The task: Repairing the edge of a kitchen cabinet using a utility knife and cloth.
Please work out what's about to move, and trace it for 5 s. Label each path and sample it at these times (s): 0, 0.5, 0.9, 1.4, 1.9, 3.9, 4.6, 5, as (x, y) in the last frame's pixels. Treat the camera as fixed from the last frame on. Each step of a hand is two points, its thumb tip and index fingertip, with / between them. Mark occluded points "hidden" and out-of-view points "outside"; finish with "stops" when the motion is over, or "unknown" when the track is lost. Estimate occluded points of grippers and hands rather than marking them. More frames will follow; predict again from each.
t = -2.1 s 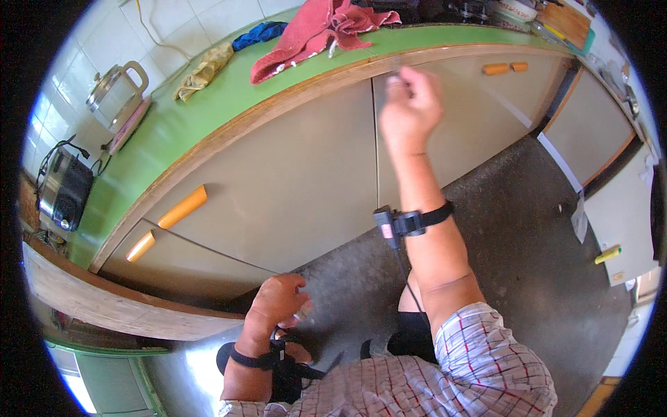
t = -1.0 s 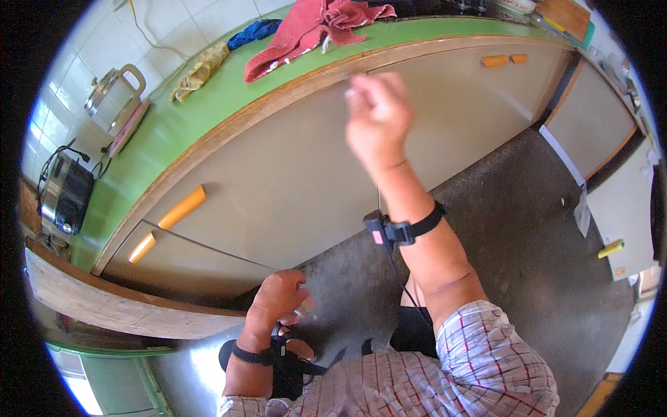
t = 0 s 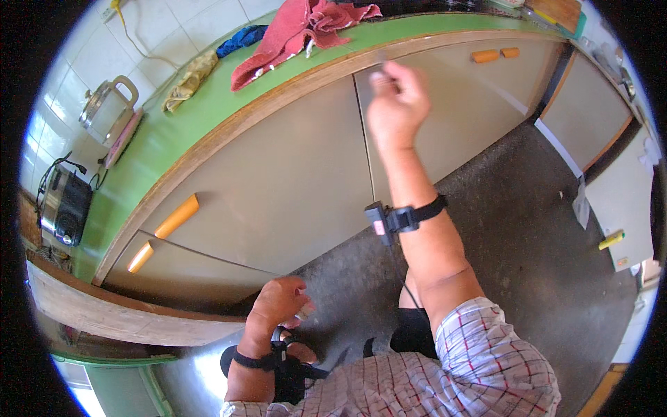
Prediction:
blue utility knife: (381, 65) (301, 91) (343, 66) (323, 146) (279, 251) (331, 256) (317, 264) (317, 268)
small pink and beige rag: (302, 312) (294, 315) (297, 314) (295, 314) (301, 291) (284, 279) (289, 294) (294, 292)
left hand: (304, 295)/(302, 291) (298, 298)/(296, 292) (300, 300)/(297, 293) (298, 294)/(295, 286) (276, 272)/(277, 254) (261, 261)/(256, 257) (276, 260)/(276, 257) (279, 256)/(279, 258)
right hand: (363, 82)/(364, 73) (337, 90)/(337, 83) (360, 77)/(362, 68) (326, 105)/(325, 103) (289, 257)/(283, 252) (303, 247)/(306, 247) (293, 251)/(295, 252) (292, 259)/(295, 260)

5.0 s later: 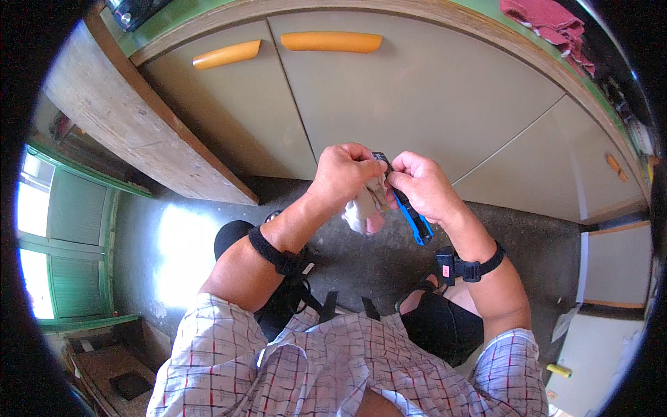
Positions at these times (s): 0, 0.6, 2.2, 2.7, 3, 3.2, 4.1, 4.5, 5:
blue utility knife: (404, 201) (415, 197) (431, 164) (551, 136) (544, 138) (544, 135) (552, 153) (537, 157) (542, 160)
small pink and beige rag: (366, 206) (351, 213) (350, 215) (348, 218) (347, 223) (348, 219) (353, 225) stops
left hand: (382, 163)/(376, 165) (378, 172)/(371, 165) (366, 179)/(363, 177) (366, 195)/(362, 192) (362, 193)/(358, 191) (362, 194)/(360, 192) (368, 198)/(365, 195) (367, 201)/(363, 197) (366, 203)/(363, 199)
right hand: (388, 175)/(388, 177) (402, 169)/(402, 173) (425, 136)/(423, 131) (567, 120)/(578, 115) (569, 114)/(574, 108) (565, 111)/(571, 105) (570, 113)/(576, 101) (566, 112)/(570, 98) (565, 110)/(566, 93)

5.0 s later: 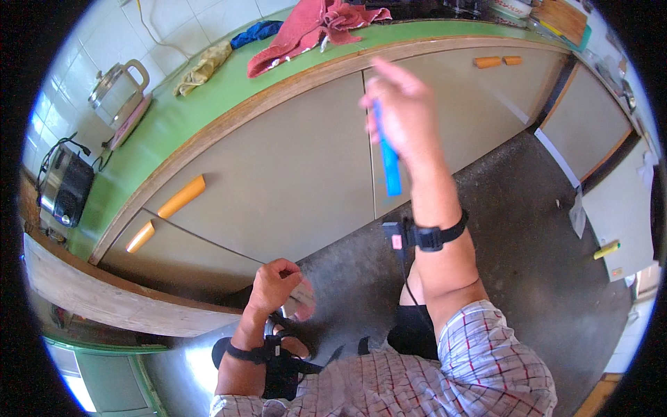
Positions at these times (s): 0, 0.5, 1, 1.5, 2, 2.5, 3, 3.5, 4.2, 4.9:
blue utility knife: (386, 144) (367, 153) (391, 138) (328, 195) (355, 158) (342, 127) (369, 76) (276, 117) (356, 80) (332, 90)
small pink and beige rag: (299, 298) (300, 298) (303, 299) (298, 301) (301, 301) (289, 311) (285, 312) (284, 327) (276, 335) (290, 334)
left hand: (297, 275)/(294, 273) (300, 275)/(297, 272) (301, 275)/(299, 272) (299, 277)/(296, 273) (300, 275)/(298, 271) (290, 282)/(288, 277) (287, 286)/(285, 281) (296, 299)/(295, 293) (287, 311)/(285, 306) (299, 312)/(298, 307)
right hand: (365, 87)/(367, 66) (352, 88)/(355, 66) (371, 77)/(375, 58) (314, 107)/(318, 80) (321, 104)/(327, 76) (345, 86)/(348, 74) (354, 93)/(353, 71) (281, 125)/(271, 107) (336, 99)/(342, 78) (321, 102)/(316, 79)

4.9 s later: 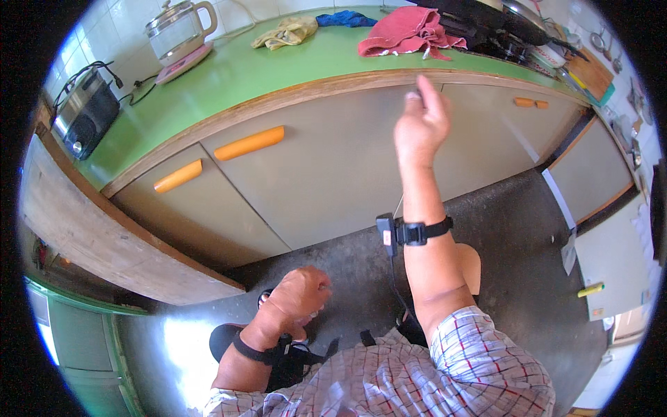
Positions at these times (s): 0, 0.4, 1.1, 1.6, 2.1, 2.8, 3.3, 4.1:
blue utility knife: (418, 92) (422, 87) (405, 91) (400, 97) (395, 103) (447, 92) (394, 90) (337, 93)
small pink and beige rag: (312, 312) (311, 311) (307, 312) hidden hidden hidden (308, 311) (297, 313)
right hand: (404, 99)/(409, 79) (396, 96)/(400, 79) (375, 102)/(375, 84) (354, 108)/(355, 90) (359, 112)/(359, 95) (430, 94)/(438, 84) (389, 104)/(390, 90) (361, 104)/(364, 91)

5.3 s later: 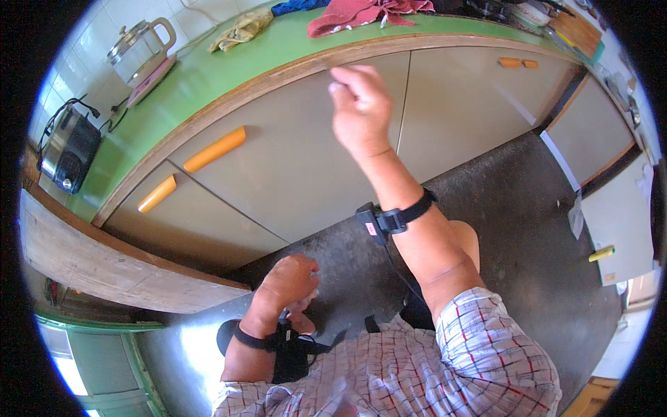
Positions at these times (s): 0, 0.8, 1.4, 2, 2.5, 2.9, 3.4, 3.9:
blue utility knife: (332, 75) (361, 65) (334, 215) (344, 245) (365, 261) (368, 263) (371, 267) (364, 260)
small pink and beige rag: (302, 301) (302, 305) (308, 267) (311, 281) (328, 278) (334, 265) (339, 280) (330, 264)
left hand: (317, 278)/(312, 274) (314, 279)/(311, 277) (297, 231)/(298, 228) (327, 229)/(328, 231) (334, 232)/(333, 236) (329, 224)/(332, 228) (346, 247)/(342, 246) (329, 234)/(329, 242)
right hand: (355, 79)/(359, 66) (330, 94)/(329, 83) (325, 192)/(320, 187) (330, 226)/(333, 219) (340, 244)/(341, 235) (352, 245)/(354, 239) (353, 251)/(354, 244) (350, 252)/(352, 247)

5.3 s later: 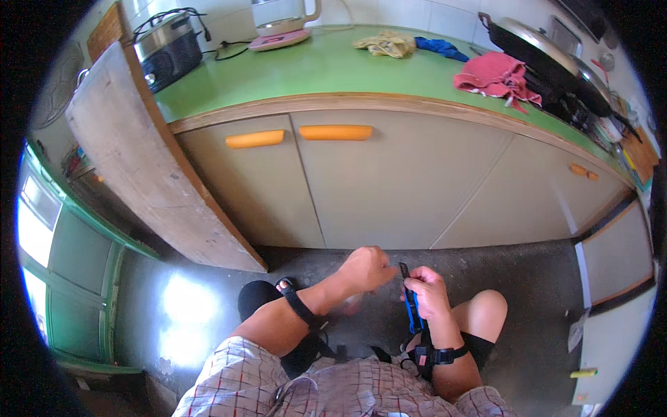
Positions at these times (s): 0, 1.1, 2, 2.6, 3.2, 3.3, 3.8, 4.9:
blue utility knife: (410, 297) (415, 294) (405, 292) (395, 313) (412, 272) (408, 271) (403, 279) (419, 250)
small pink and beige rag: (352, 301) (383, 281) (366, 288) (366, 285) (338, 263) (367, 291) (366, 293) (360, 283)
left hand: (393, 274)/(385, 274) (395, 254)/(395, 255) (392, 259)/(386, 259) (387, 267)/(387, 254) (402, 257)/(384, 248) (407, 251)/(387, 241) (411, 247)/(394, 249) (375, 239)/(380, 231)
right hand: (406, 281)/(408, 275) (417, 267)/(418, 268) (402, 263)/(399, 266) (380, 286)/(377, 289) (412, 261)/(408, 250) (401, 262)/(398, 249) (399, 257)/(406, 243) (419, 226)/(418, 208)

